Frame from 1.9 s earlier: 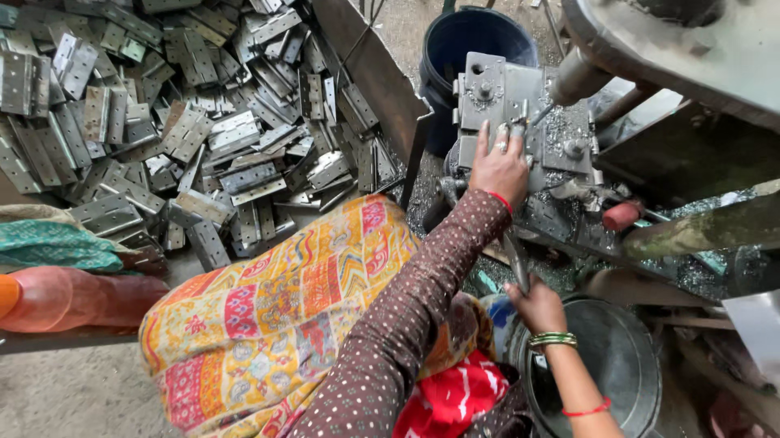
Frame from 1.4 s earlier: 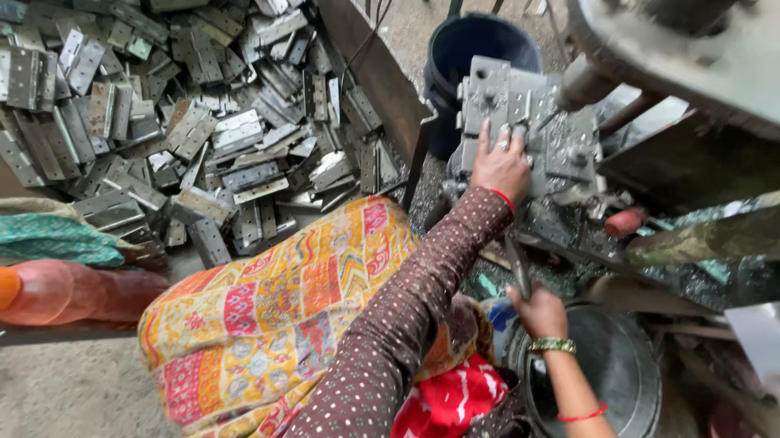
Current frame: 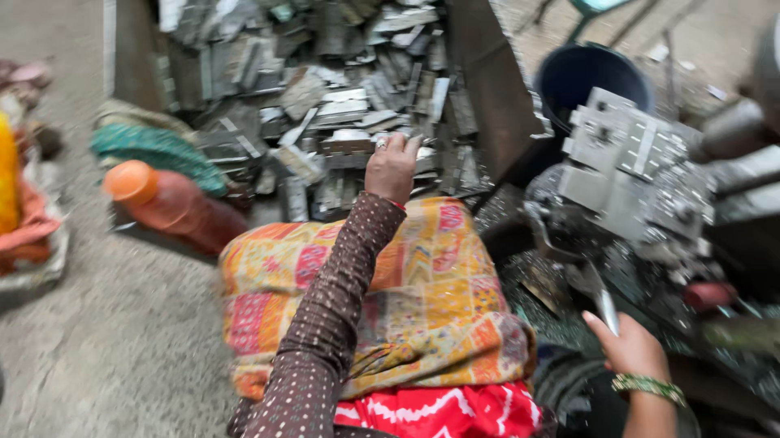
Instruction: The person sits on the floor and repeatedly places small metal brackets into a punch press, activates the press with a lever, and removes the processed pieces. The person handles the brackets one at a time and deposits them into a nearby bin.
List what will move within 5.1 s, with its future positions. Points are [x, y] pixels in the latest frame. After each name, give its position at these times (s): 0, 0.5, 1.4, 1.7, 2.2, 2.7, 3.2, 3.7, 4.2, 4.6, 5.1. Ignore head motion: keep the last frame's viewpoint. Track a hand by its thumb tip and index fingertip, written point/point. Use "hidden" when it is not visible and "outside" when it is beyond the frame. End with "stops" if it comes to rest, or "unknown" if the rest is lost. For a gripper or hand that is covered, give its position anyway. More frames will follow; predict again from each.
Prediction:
metal press lever: [600, 292] [584, 294] [585, 299] [570, 303] [570, 306] [570, 305] [588, 289] [591, 292] [595, 300] [570, 306] [573, 300]
steel hinge: [396, 142] [609, 190] [627, 191] [632, 171] [637, 154] [642, 143] [631, 203] [611, 188] [630, 199] [631, 188] [634, 172]
left hand: [409, 152]/[417, 135] [608, 232]/[593, 188] [619, 214]/[606, 196] [613, 207]/[601, 201] [620, 194]/[606, 191] [618, 185]/[611, 182] [603, 238]/[601, 220] [638, 217]/[635, 208] [614, 232]/[603, 206] [606, 223]/[600, 207] [607, 210]/[602, 205]
right hand: [587, 315]/[607, 340] [573, 313]/[593, 334] [573, 318]/[594, 334] [554, 327]/[570, 340] [559, 323]/[574, 341] [558, 326]/[576, 341] [604, 301]/[625, 302] [612, 304]/[633, 305] [611, 306]/[629, 306] [549, 327]/[578, 325] [557, 323]/[577, 332]

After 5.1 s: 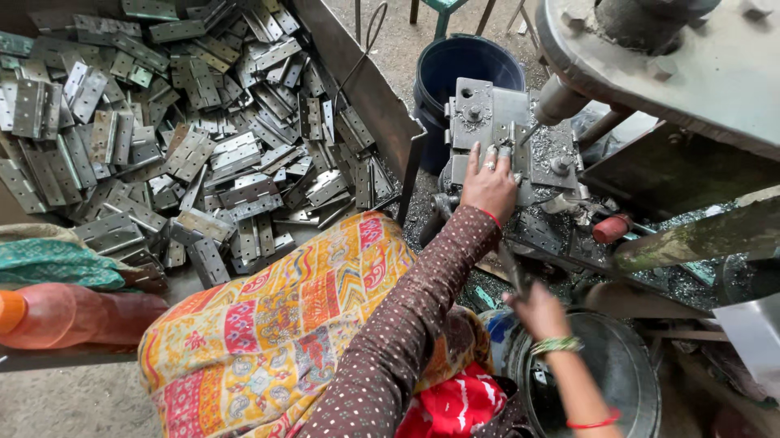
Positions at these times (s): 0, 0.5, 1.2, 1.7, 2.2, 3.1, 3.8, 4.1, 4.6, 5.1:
metal press lever: [512, 268] [521, 265] [512, 271] [534, 243] [526, 251] [520, 257] [509, 269] [517, 265] [512, 269] [509, 271]
steel hinge: [512, 144] [509, 130] [512, 119] [510, 110] [510, 110] [510, 110] [510, 110] [510, 110] hidden hidden
steel hinge: hidden hidden hidden [259, 188] [305, 190] [510, 160] [510, 141] [510, 141] [510, 127] [510, 115]
left hand: [509, 180]/[504, 177] [515, 170]/[506, 169] [515, 170]/[514, 173] [281, 195]/[273, 159] [294, 197]/[294, 180] [519, 187]/[500, 171] [518, 173]/[505, 164] [506, 172]/[501, 171] [506, 170]/[503, 174] [512, 156]/[502, 158]
right hand: [505, 293]/[525, 295] [515, 286]/[535, 292] [508, 296]/[527, 306] [540, 277]/[562, 291] [528, 282]/[547, 297] [517, 280]/[540, 290] [507, 292]/[527, 298] [511, 286]/[534, 293] [504, 292]/[522, 294] [501, 292]/[521, 302]

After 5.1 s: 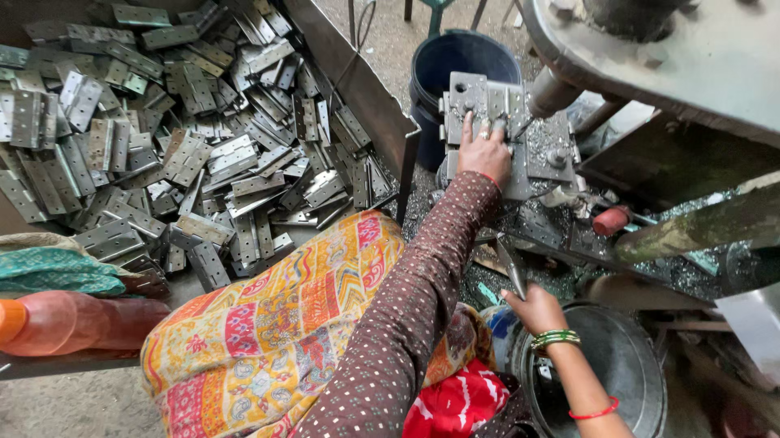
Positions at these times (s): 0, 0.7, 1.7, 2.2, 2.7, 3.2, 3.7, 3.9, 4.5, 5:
metal press lever: [509, 265] [523, 257] [510, 265] [508, 269] [511, 263] [523, 255] [524, 258] [513, 270] stops
steel hinge: [506, 109] [530, 169] [507, 154] [508, 151] [507, 141] [506, 122] [506, 121] [507, 121] [508, 114] [508, 110]
left hand: [509, 150]/[499, 152] [543, 182]/[538, 178] [510, 180]/[497, 163] [509, 186]/[497, 169] [511, 171]/[502, 159] [506, 161]/[501, 163] [509, 171]/[500, 165] [511, 175]/[501, 171] [510, 167]/[502, 167] [515, 158]/[502, 161]
right hand: [502, 287]/[523, 296] [541, 256]/[555, 251] [502, 290]/[525, 282] [504, 290]/[523, 291] [512, 286]/[532, 290] [519, 277]/[543, 289] [518, 280]/[541, 285] [505, 291]/[524, 301] [511, 287]/[534, 298] [506, 287]/[525, 300]

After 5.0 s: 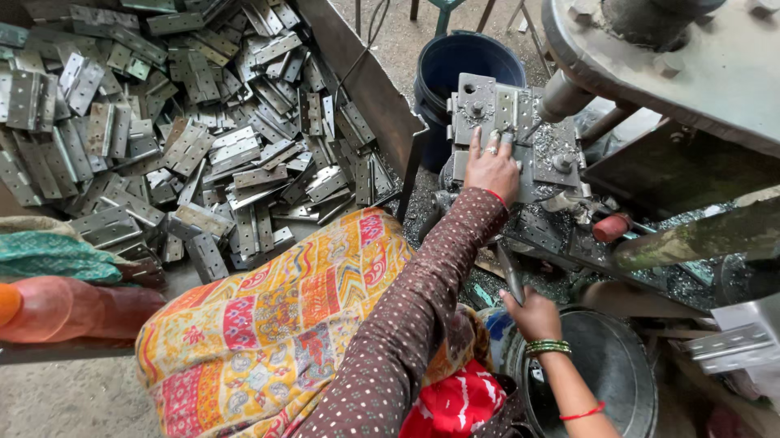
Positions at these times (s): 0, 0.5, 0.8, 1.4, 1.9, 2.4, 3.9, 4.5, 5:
metal press lever: [509, 270] [536, 243] [549, 247] [551, 246] [539, 253] [518, 259] [517, 263] [506, 275] [508, 275]
steel hinge: hidden hidden [250, 170] [277, 177] [323, 176] [497, 168] [508, 162] [509, 155] [511, 139]
left hand: [518, 162]/[506, 164] [344, 184]/[344, 175] [272, 175]/[266, 153] [277, 179]/[271, 171] [327, 184]/[315, 158] [499, 196]/[484, 171] [520, 208]/[499, 182] [503, 195]/[497, 192] [512, 179]/[498, 173]
right hand: [503, 291]/[522, 304] [539, 276]/[562, 288] [550, 277]/[567, 287] [553, 276]/[573, 289] [535, 278]/[557, 293] [510, 280]/[533, 292] [506, 280]/[529, 286] [499, 298]/[520, 302] [500, 298]/[518, 306]

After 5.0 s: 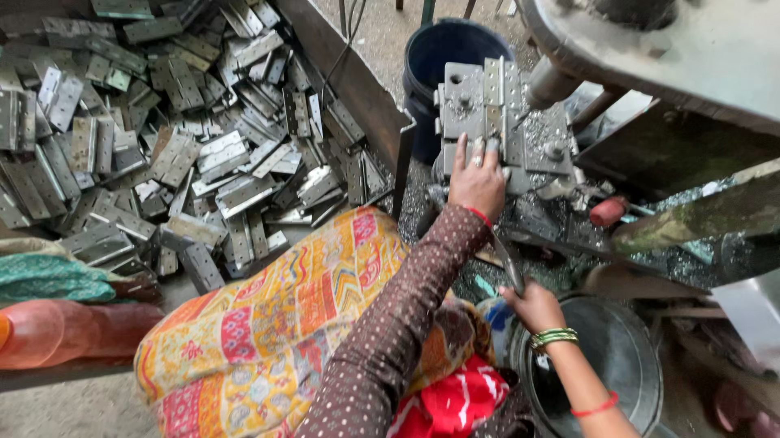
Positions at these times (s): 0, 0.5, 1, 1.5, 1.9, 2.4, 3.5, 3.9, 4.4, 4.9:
metal press lever: [508, 264] [508, 265] [508, 266] [520, 245] [519, 242] [520, 241] [522, 251] [512, 262] [511, 262] [510, 269]
steel hinge: [502, 128] [502, 115] [502, 102] [506, 190] [490, 157] [489, 166] [505, 136] [506, 138] [502, 117] [501, 106]
left hand: [506, 168]/[491, 163] [501, 159]/[492, 154] [503, 149]/[497, 153] [500, 218]/[495, 196] [523, 172]/[521, 162] [489, 185]/[463, 155] [510, 166]/[499, 154] [508, 170]/[498, 159] [504, 165]/[494, 160] [499, 160]/[495, 158]
right hand: [501, 288]/[520, 295] [497, 290]/[517, 293] [499, 286]/[521, 292] [527, 252]/[539, 250] [528, 252]/[539, 251] [527, 255]/[537, 254] [514, 275]/[536, 275] [501, 282]/[524, 283] [498, 285]/[517, 290] [492, 280]/[516, 282]

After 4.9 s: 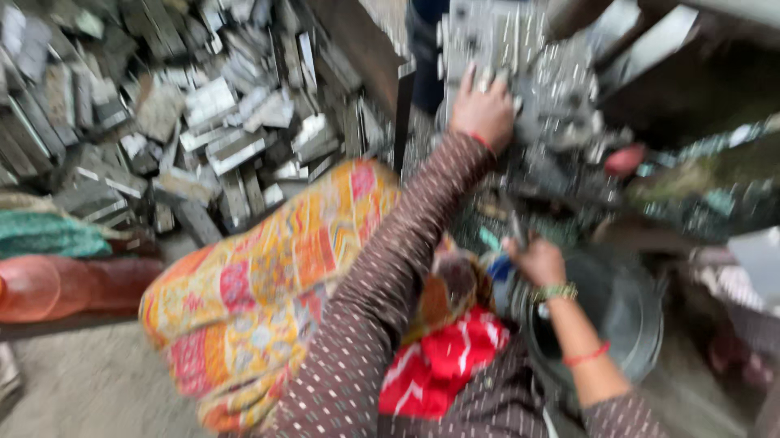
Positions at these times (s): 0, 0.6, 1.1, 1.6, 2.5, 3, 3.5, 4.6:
metal press lever: [513, 225] [577, 178] [577, 178] [577, 178] [577, 178] [577, 178] [577, 178] [527, 156]
yellow patterned cloth: [280, 280] [335, 278] [340, 287] [338, 288] [338, 292] [349, 285] [369, 295] [369, 295]
left hand: [509, 106]/[505, 104] [310, 234]/[312, 219] [333, 245]/[333, 227] [339, 249]/[336, 232] [436, 405]/[456, 381] outside/[532, 410] [272, 166]/[252, 136] [264, 166]/[266, 155]
right hand: [495, 235]/[521, 237] [505, 270]/[503, 262] [456, 292]/[463, 289] [562, 278]/[577, 290] [561, 362]/[556, 333] [598, 424]/[590, 411] [641, 265]/[645, 245] [629, 166]/[634, 167]

